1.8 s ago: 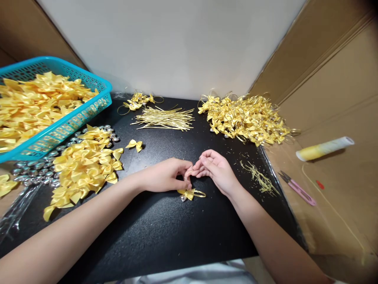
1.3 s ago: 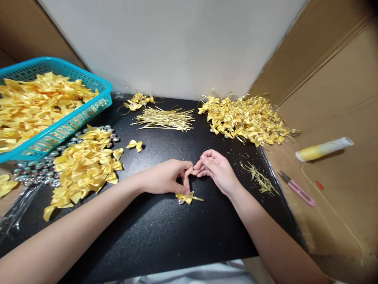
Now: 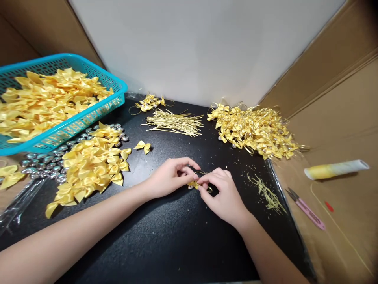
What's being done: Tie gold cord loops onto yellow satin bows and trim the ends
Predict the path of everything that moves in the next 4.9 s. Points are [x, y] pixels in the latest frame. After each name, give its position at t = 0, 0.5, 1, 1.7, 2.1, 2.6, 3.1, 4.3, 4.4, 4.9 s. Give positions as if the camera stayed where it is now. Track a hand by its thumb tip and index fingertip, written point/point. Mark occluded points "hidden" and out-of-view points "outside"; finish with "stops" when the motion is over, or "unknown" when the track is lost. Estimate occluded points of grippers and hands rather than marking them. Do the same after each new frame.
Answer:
left hand: [199, 177]/[199, 172] [199, 176]/[199, 172] [198, 178]/[200, 172] [196, 177]/[201, 168] [197, 177]/[201, 169] [197, 176]/[199, 167] [195, 172]/[196, 169] [196, 183]/[184, 192] [196, 180]/[186, 190] [196, 178]/[188, 187]
right hand: [203, 187]/[199, 188] [200, 188]/[196, 192] [198, 180]/[197, 189] [196, 185]/[195, 191] [198, 190]/[195, 191] [197, 185]/[197, 192] [199, 186]/[200, 194] [201, 186]/[202, 194] [201, 185]/[200, 192] [295, 208]/[300, 204]

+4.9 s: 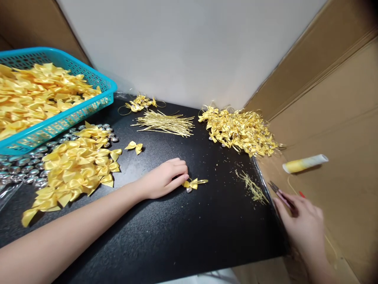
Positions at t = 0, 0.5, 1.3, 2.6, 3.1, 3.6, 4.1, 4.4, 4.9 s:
yellow satin bow with bell and gold loop: [191, 185] [191, 185] [191, 185] [191, 185] [191, 185] [191, 185] [191, 185] [191, 185] [184, 177]
pink thread snips: [283, 198] [282, 195] [241, 178] [207, 179] [207, 180] [207, 179] [215, 172] [274, 178] [283, 184]
left hand: [189, 175]/[181, 185] [189, 175]/[181, 184] [189, 175]/[182, 184] [189, 176]/[183, 185] [190, 175]/[183, 185] [190, 175]/[183, 184] [186, 167]/[182, 176] [188, 177]/[181, 169] [189, 178]/[187, 179]
right hand: [276, 198]/[279, 195] [282, 196]/[283, 198] [239, 177]/[237, 178] [199, 180]/[211, 186] [200, 181]/[212, 188] [200, 181]/[211, 188] [210, 172]/[214, 178] [269, 177]/[271, 177] [210, 190]/[211, 189]

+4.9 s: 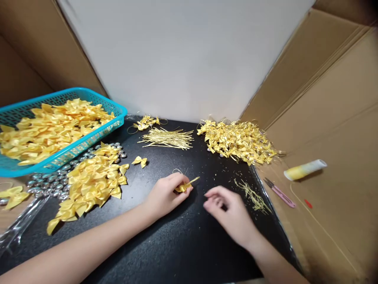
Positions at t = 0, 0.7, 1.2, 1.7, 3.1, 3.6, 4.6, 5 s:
yellow satin bow with bell and gold loop: [183, 187] [188, 185] [188, 181] [191, 182] [189, 181] [189, 183] [192, 184] [194, 184]
left hand: [189, 189]/[187, 189] [191, 189]/[181, 195] [185, 184]/[183, 195] [187, 189]/[188, 196] [188, 188]/[182, 200] [187, 188]/[182, 201] [187, 190]/[178, 204] [187, 190]/[179, 205]
right hand: [208, 199]/[209, 198] [195, 190]/[188, 195] [191, 191]/[193, 194] [196, 186]/[193, 191] [191, 190]/[191, 192] [195, 186]/[192, 195] [192, 190]/[197, 200] [194, 189]/[197, 199]

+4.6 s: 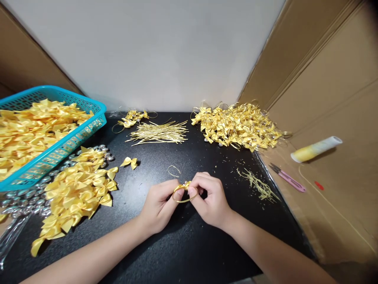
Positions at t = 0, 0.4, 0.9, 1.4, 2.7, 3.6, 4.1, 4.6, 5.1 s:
yellow satin bow with bell and gold loop: [185, 186] [186, 186] [186, 185] [186, 184] [189, 185] [194, 189] [192, 188] stops
pink thread snips: [288, 177] [288, 177] [288, 177] [288, 177] [288, 177] [279, 165] [226, 175] [212, 188] [212, 187]
left hand: [183, 190]/[174, 206] [183, 190]/[176, 207] [178, 188]/[176, 205] [180, 187]/[171, 203] [183, 182]/[180, 198] [191, 189]/[183, 200] [191, 186]/[186, 198] stops
right hand: [189, 189]/[195, 200] [191, 188]/[195, 199] [192, 187]/[196, 198] [192, 186]/[197, 199] [215, 180]/[217, 187] [289, 175]/[283, 169] [227, 180]/[225, 180] [208, 195]/[211, 192] [207, 191]/[212, 195]

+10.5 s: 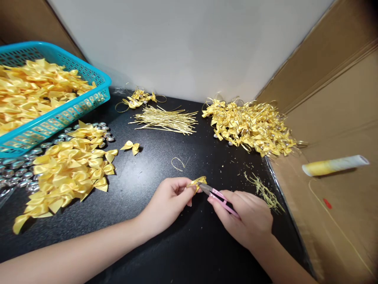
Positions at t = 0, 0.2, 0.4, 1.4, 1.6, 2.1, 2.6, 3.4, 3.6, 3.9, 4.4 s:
yellow satin bow with bell and gold loop: [197, 185] [197, 185] [197, 185] [204, 191] [206, 192] [234, 169] [236, 164] [232, 166] [232, 165] [233, 165] [282, 157]
pink thread snips: [220, 199] [220, 199] [220, 199] [242, 184] [241, 180] [265, 202] [278, 180] [273, 180] [274, 180] [274, 179] [334, 182]
left hand: [199, 186]/[197, 200] [199, 187]/[196, 201] [199, 187]/[196, 201] [202, 191]/[199, 206] [203, 194]/[200, 204] [199, 208]/[204, 211] [198, 202]/[193, 176] [201, 209]/[203, 179] [200, 203]/[198, 173] [200, 204]/[198, 174] [253, 224]/[247, 180]
right hand: [214, 196]/[218, 198] [214, 196]/[218, 201] [214, 196]/[218, 202] [218, 182]/[231, 197] [211, 190]/[233, 193] [250, 170]/[268, 199] [247, 166]/[268, 187] [243, 167]/[263, 186] [243, 167]/[263, 185] [244, 167]/[263, 186] [288, 158]/[306, 181]

